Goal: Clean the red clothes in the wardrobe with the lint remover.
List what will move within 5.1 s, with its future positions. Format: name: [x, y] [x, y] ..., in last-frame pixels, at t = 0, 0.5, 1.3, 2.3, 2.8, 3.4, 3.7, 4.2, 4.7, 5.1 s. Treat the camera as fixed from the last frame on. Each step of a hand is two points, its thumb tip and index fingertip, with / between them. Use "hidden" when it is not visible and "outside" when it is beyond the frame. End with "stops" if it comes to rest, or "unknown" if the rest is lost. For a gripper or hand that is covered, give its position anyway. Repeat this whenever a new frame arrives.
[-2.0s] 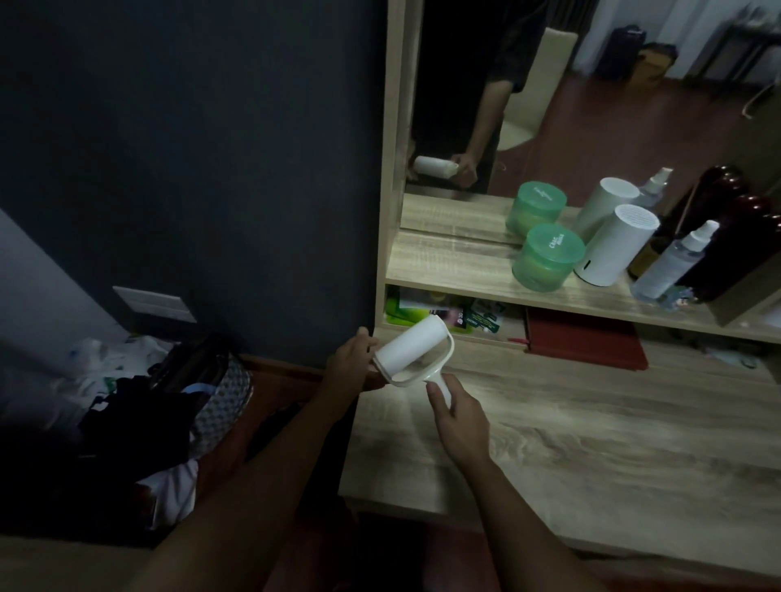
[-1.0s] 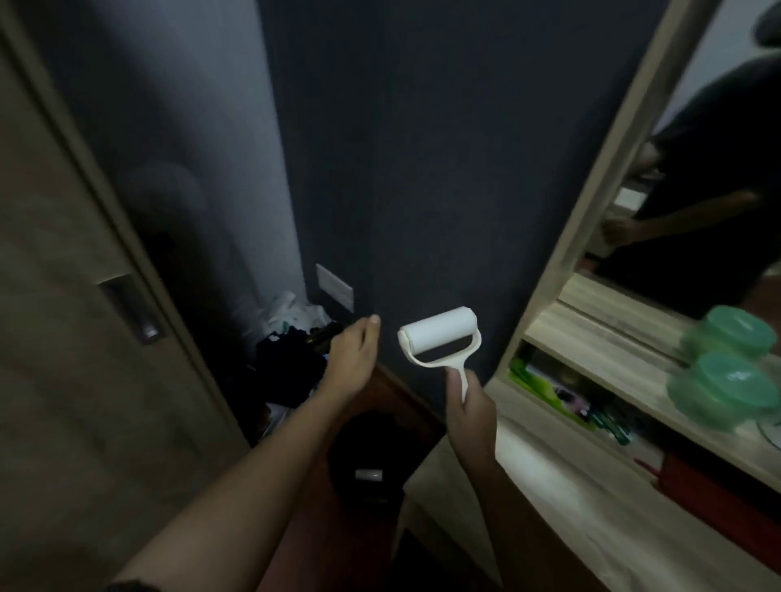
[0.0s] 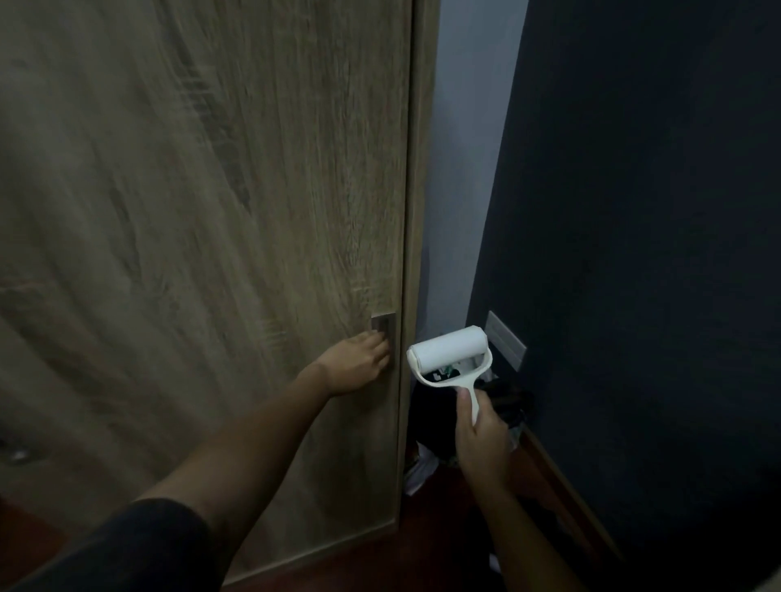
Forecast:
white lint roller: [451, 358] [437, 348] [337, 349] [125, 369] [98, 356] [149, 300] [158, 267] [48, 209] outside [10, 291]
wooden sliding wardrobe door: [220, 281] [227, 285] [39, 322] outside outside outside stops
red polo shirt: hidden hidden hidden [86, 238] [86, 238] [86, 238] [77, 249] [30, 271] outside outside
left hand: [376, 365]/[373, 365] [376, 362]/[370, 366] [246, 394]/[239, 395] outside outside outside outside outside outside outside
right hand: [463, 390]/[454, 394] [448, 378]/[439, 384] [350, 374]/[347, 387] [141, 399]/[143, 413] [121, 385]/[118, 398] [177, 326]/[173, 349] [183, 291]/[180, 312] [85, 234]/[104, 260] [18, 244]/[41, 266] [47, 297]/[64, 312]

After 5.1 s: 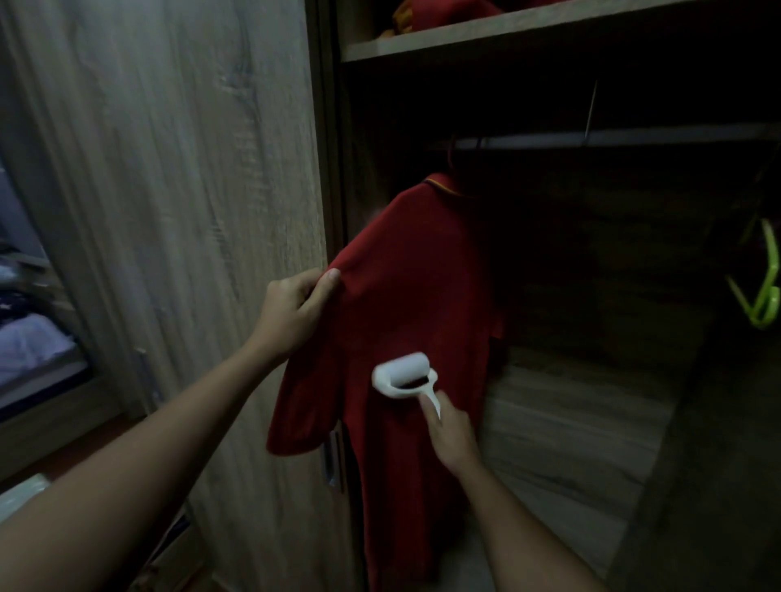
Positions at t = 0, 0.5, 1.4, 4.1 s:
white lint roller: [406, 376] [408, 331] [415, 268] [450, 281]
red polo shirt: [403, 354] [398, 360] [397, 353] [399, 335]
left hand: [335, 272]/[325, 302] [323, 271]/[308, 305] [322, 276]/[309, 311] [315, 291]/[298, 328]
right hand: [424, 390]/[428, 407] [420, 355]/[423, 369] [431, 287]/[433, 306] [457, 301]/[454, 314]

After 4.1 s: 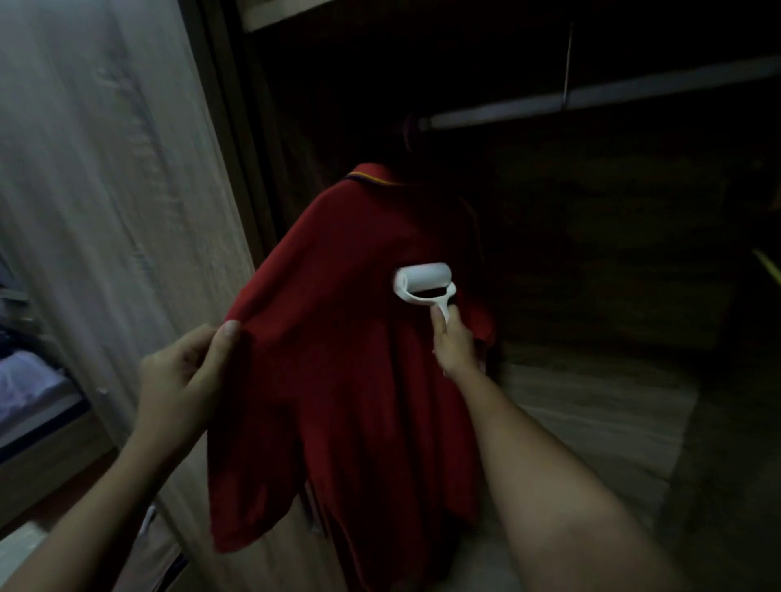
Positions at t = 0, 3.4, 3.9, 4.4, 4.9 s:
white lint roller: [426, 283] [427, 309] [405, 371] [440, 423] [540, 433]
red polo shirt: [360, 360] [349, 358] [353, 355] [381, 375] [419, 400]
left hand: [233, 325]/[225, 370] [244, 339]/[236, 386] [247, 338]/[244, 384] [331, 364]/[304, 398] [397, 396]/[388, 393]
right hand: [435, 306]/[434, 320] [433, 321]/[434, 321] [414, 391]/[410, 401] [445, 444]/[439, 458] [560, 473]/[554, 471]

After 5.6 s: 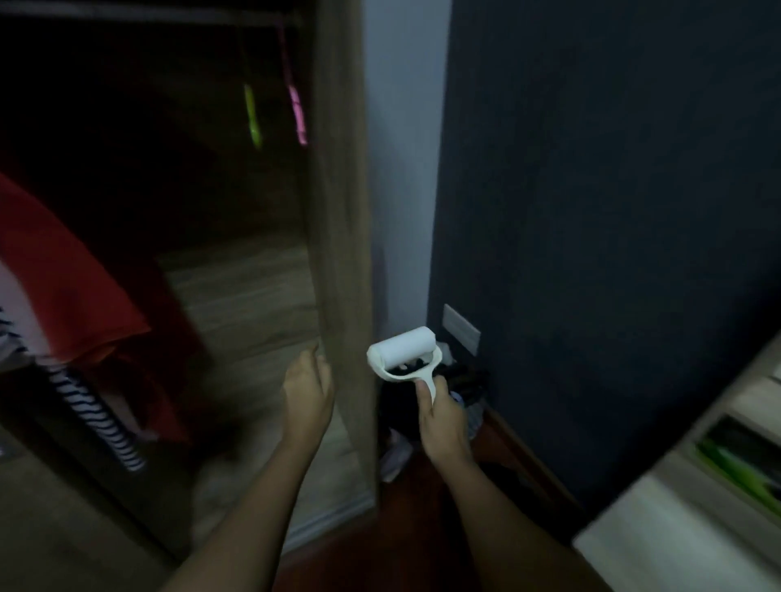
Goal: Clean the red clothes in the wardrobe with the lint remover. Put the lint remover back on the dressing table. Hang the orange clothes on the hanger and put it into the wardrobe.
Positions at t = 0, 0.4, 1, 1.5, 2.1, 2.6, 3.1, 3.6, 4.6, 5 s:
white lint roller: [406, 355] [654, 476] outside outside outside outside hidden hidden hidden hidden
left hand: [319, 363]/[314, 349] [560, 436]/[547, 418] [742, 577]/[718, 572] [739, 575]/[700, 575] outside/[706, 565] [743, 519]/[721, 491] [632, 266]/[619, 225] [254, 7]/outside outside outside
right hand: [419, 381]/[421, 390] [671, 515]/[658, 523] outside outside outside outside [698, 268]/[685, 270] outside/[337, 11] outside outside

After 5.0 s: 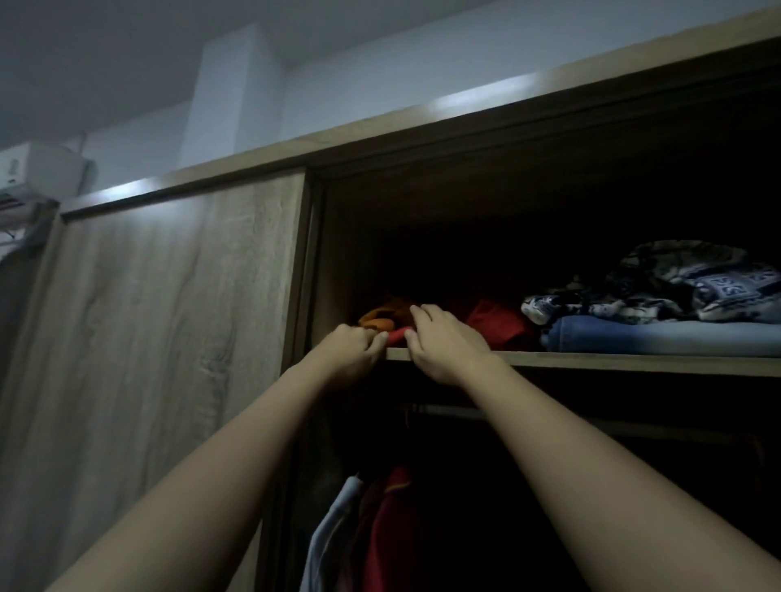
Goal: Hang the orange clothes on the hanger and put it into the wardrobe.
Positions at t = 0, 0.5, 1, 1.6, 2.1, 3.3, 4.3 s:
orange T-shirt: [382, 317] [390, 312] [398, 295] [403, 307] [379, 254] outside outside
left hand: [385, 333]/[381, 348] [385, 324]/[380, 302] [365, 264]/[366, 266] [408, 325]/[398, 297] [366, 224]/[362, 208] [282, 441]/[286, 453] outside
right hand: [406, 327]/[410, 300] [412, 333]/[413, 342] [402, 336]/[410, 345] [455, 364]/[443, 332] [461, 359]/[456, 329] [451, 409]/[449, 449] outside

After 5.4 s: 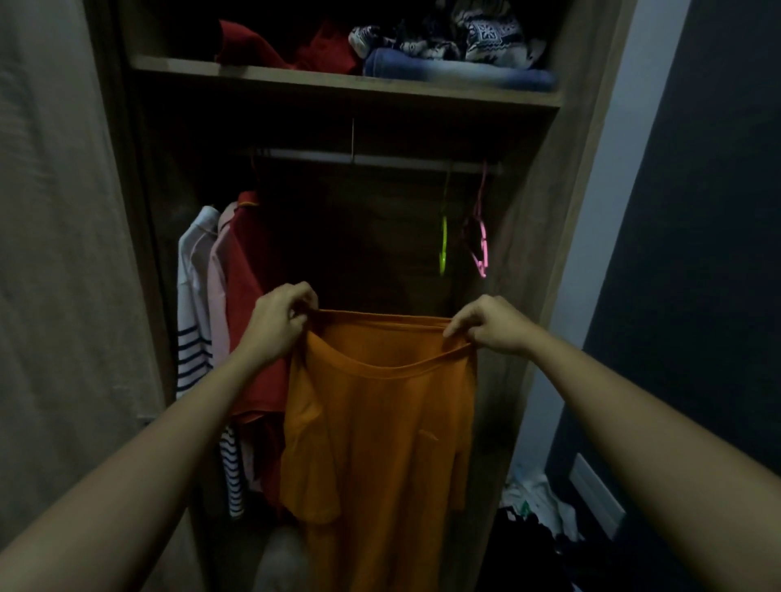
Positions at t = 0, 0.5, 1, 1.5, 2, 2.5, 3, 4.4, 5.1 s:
orange T-shirt: [381, 446] [395, 428] [467, 396] [471, 373] [461, 379] [455, 378] [429, 389] [430, 392] [404, 419]
green plastic hanger: [443, 244] [443, 244] [443, 244] [444, 224] [418, 220] [397, 214] [322, 261] [358, 253] [423, 281]
left hand: [298, 314]/[316, 307] [337, 318]/[339, 316] [441, 223]/[423, 230] [452, 217]/[447, 215] [409, 211]/[407, 217] [379, 218]/[377, 226] [238, 292]/[250, 293] [395, 371]/[401, 372] [283, 343]/[279, 346]
right hand: [466, 334]/[445, 336] [457, 306]/[431, 305] [473, 289]/[443, 277] [498, 275]/[469, 260] [483, 280]/[454, 263] [480, 273]/[456, 248] [458, 268]/[439, 243] [376, 204]/[392, 219] [449, 249]/[459, 269]

